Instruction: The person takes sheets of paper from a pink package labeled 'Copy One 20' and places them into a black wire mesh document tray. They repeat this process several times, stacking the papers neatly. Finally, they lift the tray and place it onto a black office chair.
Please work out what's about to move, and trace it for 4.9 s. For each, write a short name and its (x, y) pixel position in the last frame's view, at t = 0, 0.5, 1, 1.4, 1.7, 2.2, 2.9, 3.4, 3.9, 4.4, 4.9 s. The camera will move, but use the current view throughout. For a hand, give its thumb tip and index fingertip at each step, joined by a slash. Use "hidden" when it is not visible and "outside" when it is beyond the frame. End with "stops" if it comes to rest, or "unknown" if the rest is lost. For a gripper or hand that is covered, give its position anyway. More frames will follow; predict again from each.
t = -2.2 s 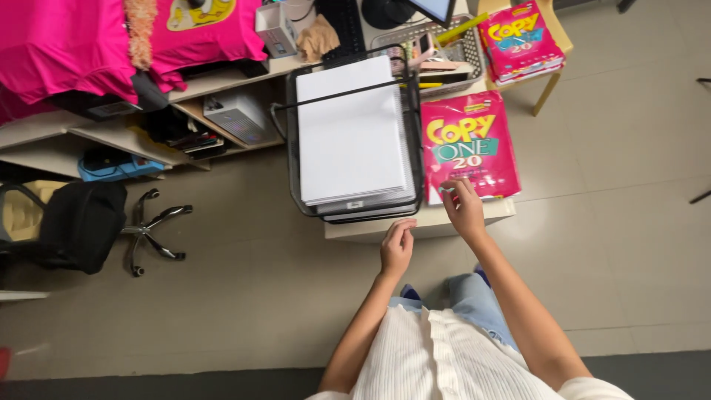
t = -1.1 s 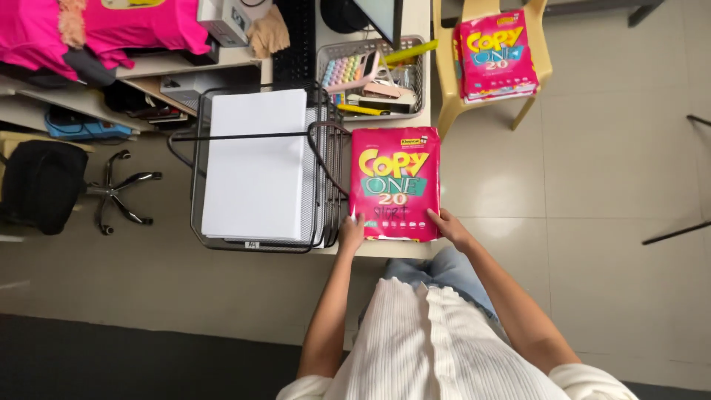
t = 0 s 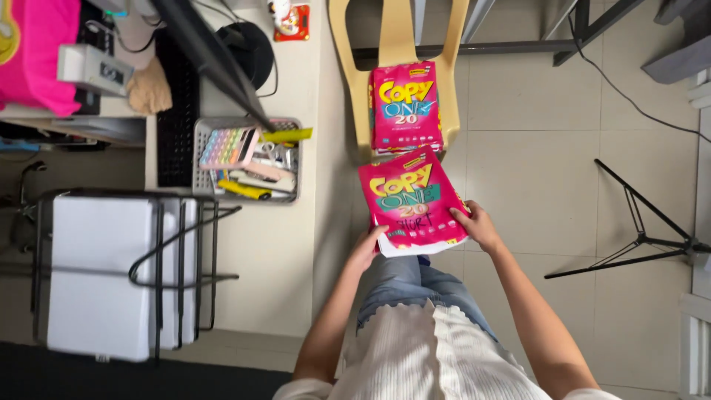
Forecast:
pink Copy One 20 paper package with handwriting: (411, 203) (422, 102) (425, 111) (409, 99) stops
black wire mesh document tray with paper: (120, 276) (120, 276) (120, 276) (120, 276) (120, 276) (120, 276) (132, 257) (136, 283) (183, 287) (194, 284) (179, 294)
left hand: (385, 227)/(389, 227) (393, 122)/(393, 126) (402, 152)/(396, 146) (389, 169)/(390, 164) (334, 245)/(336, 237) (128, 352)/(134, 333) (34, 251)/(21, 244) (14, 285)/(19, 280) (72, 285)/(77, 286) (90, 280)/(94, 271) (97, 317)/(80, 299)
right hand: (451, 210)/(455, 210) (453, 107)/(457, 109) (458, 145)/(466, 132) (404, 167)/(400, 155) (352, 233)/(338, 225) (185, 300)/(171, 287) (131, 277)/(132, 279) (142, 296)/(143, 298) (227, 272)/(224, 274) (241, 269)/(239, 272) (241, 279)/(243, 271)

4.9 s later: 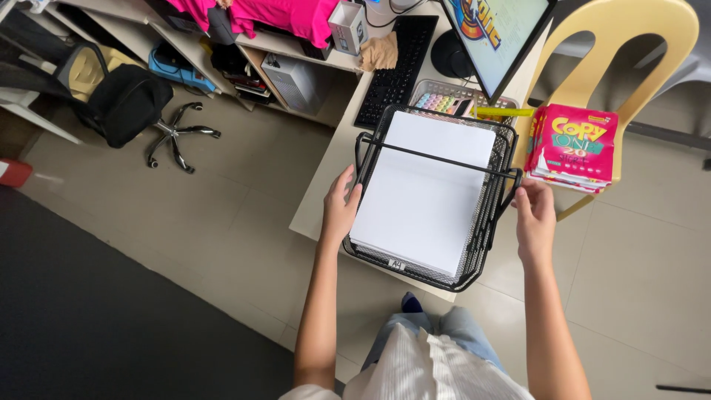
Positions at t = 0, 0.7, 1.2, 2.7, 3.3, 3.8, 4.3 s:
black wire mesh document tray with paper: (429, 196) (429, 206) (429, 206) (420, 215) (377, 247) (255, 243) (147, 208)
left hand: (359, 185)/(351, 166) (357, 263)/(352, 246) (351, 272)/(349, 258) (357, 204)/(355, 190) (318, 255)/(315, 242) (209, 271)/(205, 261) (113, 237)/(110, 227)
right hand: (521, 192)/(520, 187) (428, 267)/(426, 248) (480, 248)/(489, 228) (498, 212)/(497, 196) (447, 226)/(445, 208) (309, 203)/(307, 190) (197, 172)/(200, 160)

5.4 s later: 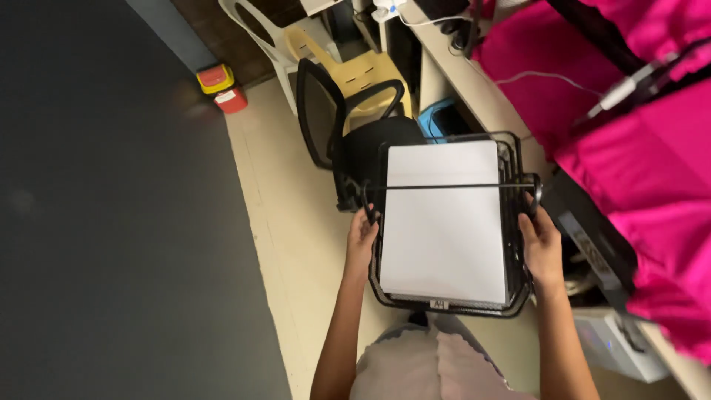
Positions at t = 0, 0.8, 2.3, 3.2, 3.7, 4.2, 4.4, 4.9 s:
black wire mesh document tray with paper: (447, 224) (394, 78) (379, 117) (313, 147) (266, 160) (226, 173) (224, 172) (215, 165)
black mesh-back office chair: (361, 144) (361, 144) (358, 140) (297, 173) (255, 180) (219, 190) (212, 186) (209, 184)
left hand: (376, 222)/(372, 205) (356, 86)/(351, 75) (303, 94)/(296, 95) (230, 150)/(226, 152) (169, 170)/(155, 170) (121, 188)/(103, 181) (111, 180)/(97, 173) (109, 171)/(95, 166)
right hand: (521, 218)/(526, 198) (431, 55)/(431, 47) (407, 85)/(414, 94) (330, 106)/(334, 114) (286, 127)/(291, 134) (246, 142)/(249, 148) (245, 142)/(249, 149) (236, 137)/(243, 146)

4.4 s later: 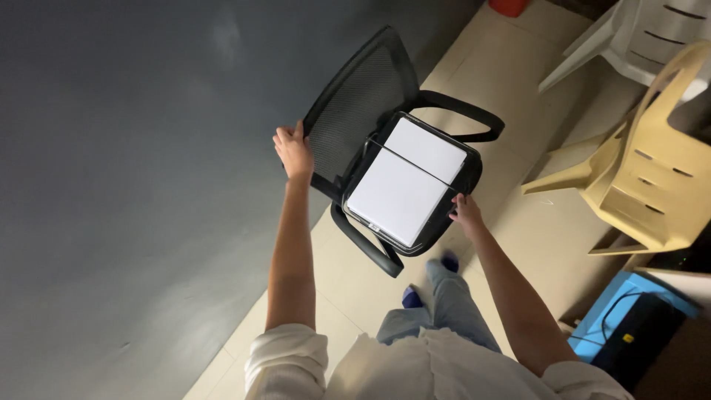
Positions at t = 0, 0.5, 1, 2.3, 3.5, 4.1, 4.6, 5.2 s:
black wire mesh document tray with paper: (408, 182) (410, 171) (402, 160) (406, 139) (519, 185) (519, 185) hidden hidden
black mesh-back office chair: (387, 158) (388, 153) (378, 144) (378, 144) (378, 144) (378, 144) hidden hidden
left hand: (305, 139)/(301, 120) (314, 125)/(307, 109) (384, 131)/(366, 119) (385, 78)/(384, 76) outside outside outside outside
right hand: (460, 194)/(455, 200) (460, 188)/(454, 195) (451, 176)/(444, 183) (451, 168)/(445, 176) outside outside outside outside

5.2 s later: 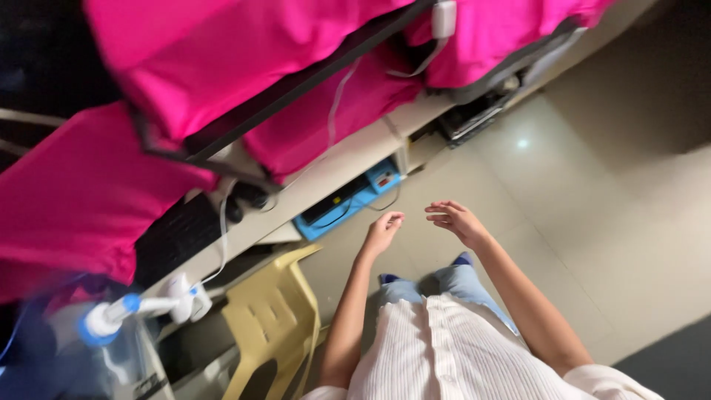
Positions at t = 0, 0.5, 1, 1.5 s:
left hand: (401, 221)/(403, 215) (596, 157)/(597, 155) outside outside
right hand: (443, 206)/(435, 205) (686, 161)/(670, 159) outside outside

